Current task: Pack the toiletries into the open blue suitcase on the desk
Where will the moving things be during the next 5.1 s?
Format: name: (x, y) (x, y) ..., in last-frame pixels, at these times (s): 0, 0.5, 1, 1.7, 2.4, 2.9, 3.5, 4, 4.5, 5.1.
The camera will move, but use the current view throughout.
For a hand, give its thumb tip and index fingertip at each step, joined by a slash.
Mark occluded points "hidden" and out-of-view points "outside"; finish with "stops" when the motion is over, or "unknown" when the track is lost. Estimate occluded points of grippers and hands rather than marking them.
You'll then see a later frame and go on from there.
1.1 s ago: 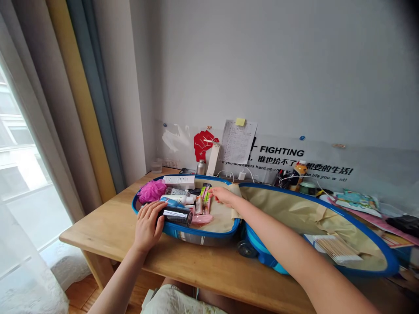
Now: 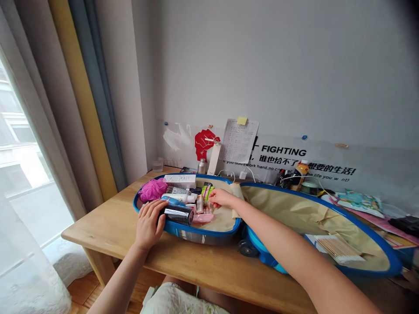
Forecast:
pack of cotton swabs: (338, 249) (338, 249) (337, 249) (209, 197) (201, 212) stops
flat white and blue box: (316, 242) (316, 242) (316, 242) (316, 242) (316, 242) (318, 244) (279, 201) (199, 206) stops
left hand: (163, 213)/(168, 203) (163, 213)/(168, 202) (163, 213)/(168, 203) (164, 213)/(168, 203) (163, 213)/(169, 202) (164, 213)/(168, 203) (164, 212)/(169, 203) (164, 212)/(169, 202) (183, 223)/(187, 206) (207, 237)/(209, 219)
right hand: (204, 197)/(206, 198) (262, 191)/(262, 191) (317, 238)/(314, 224) (217, 208)/(214, 195) (242, 189)/(238, 183) (307, 234)/(313, 232) (277, 202)/(279, 189) (206, 219)/(199, 199) (200, 204)/(198, 199) (297, 249)/(289, 240)

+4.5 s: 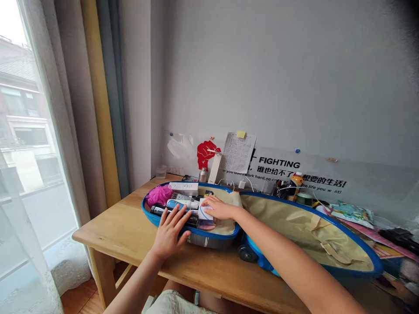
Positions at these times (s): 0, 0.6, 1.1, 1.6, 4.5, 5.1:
blue suitcase: (259, 225) (259, 225) (255, 227) (225, 223) (202, 221) (202, 221)
flat white and blue box: (206, 211) (206, 209) (206, 209) (206, 209) (169, 191) (260, 234)
left hand: (187, 228)/(191, 211) (209, 242)/(212, 224) (209, 237)/(211, 233) (173, 231)/(176, 227) (172, 195)/(162, 185) (251, 243)/(252, 221)
right hand: (203, 211)/(201, 206) (291, 253)/(285, 245) (295, 267)/(297, 266) (255, 257)/(255, 260) (362, 307)/(349, 281) (311, 263)/(297, 239)

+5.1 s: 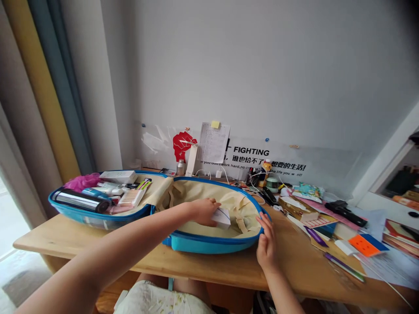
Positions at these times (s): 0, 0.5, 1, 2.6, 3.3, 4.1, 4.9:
flat white and blue box: (221, 216) (236, 229) (236, 228) (232, 227) stops
long glossy black box: (80, 200) (80, 200) (80, 200) (82, 203) (195, 217) (201, 229) (197, 231)
left hand: (215, 226)/(219, 206) (230, 241)/(231, 223) (234, 239)/(234, 218) (85, 203)/(97, 192) (191, 223)/(200, 209) (189, 236)/(201, 230) (162, 179)/(167, 174)
right hand: (263, 236)/(255, 218) (260, 237)/(252, 221) (260, 237)/(252, 221) (255, 239)/(248, 222) stops

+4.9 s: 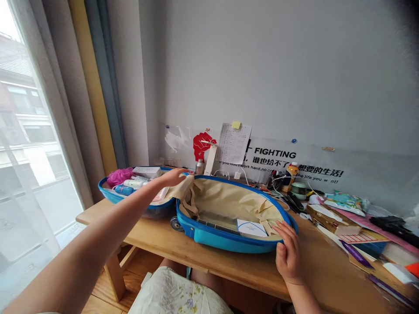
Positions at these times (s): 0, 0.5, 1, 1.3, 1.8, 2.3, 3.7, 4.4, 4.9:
long white box: (147, 172) (151, 171) (152, 172) (162, 161) (226, 195) (222, 212) (224, 221) stops
left hand: (185, 176)/(188, 172) (147, 175)/(153, 163) (149, 177)/(154, 170) (160, 164)/(163, 157) (226, 202)/(231, 186) (224, 221)/(229, 205) (228, 224)/(229, 212) (215, 233)/(215, 213) (216, 223)/(212, 211)

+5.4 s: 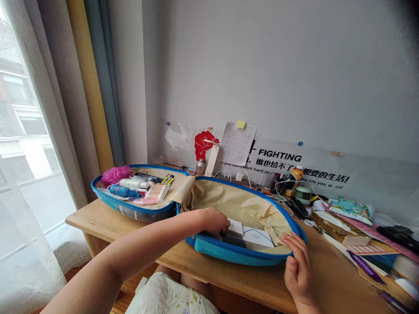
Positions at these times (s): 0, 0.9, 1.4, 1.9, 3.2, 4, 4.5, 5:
long white box: (230, 228) (221, 222) stops
white tube with green print: (133, 183) (133, 183) (134, 182) (136, 173) hidden (216, 209) stops
left hand: (219, 244)/(223, 235) (166, 173)/(171, 170) (135, 188)/(140, 180) (142, 176)/(141, 172) unknown

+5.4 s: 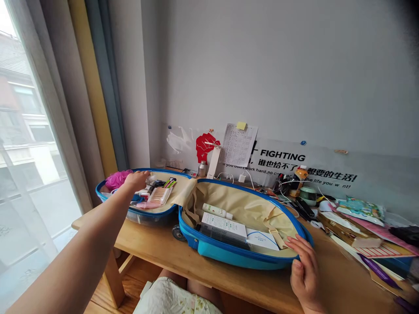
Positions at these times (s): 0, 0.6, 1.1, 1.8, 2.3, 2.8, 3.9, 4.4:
clear bottle with white cap: (143, 183) (198, 170) (216, 195) (215, 199) (221, 206) (222, 208) (219, 206) (219, 206)
left hand: (146, 185)/(148, 177) (200, 166)/(198, 164) (221, 190)/(218, 190) (213, 193)/(211, 189) (212, 205)/(213, 200) (219, 208)/(221, 202) (178, 178)/(188, 175) (122, 201)/(130, 194)

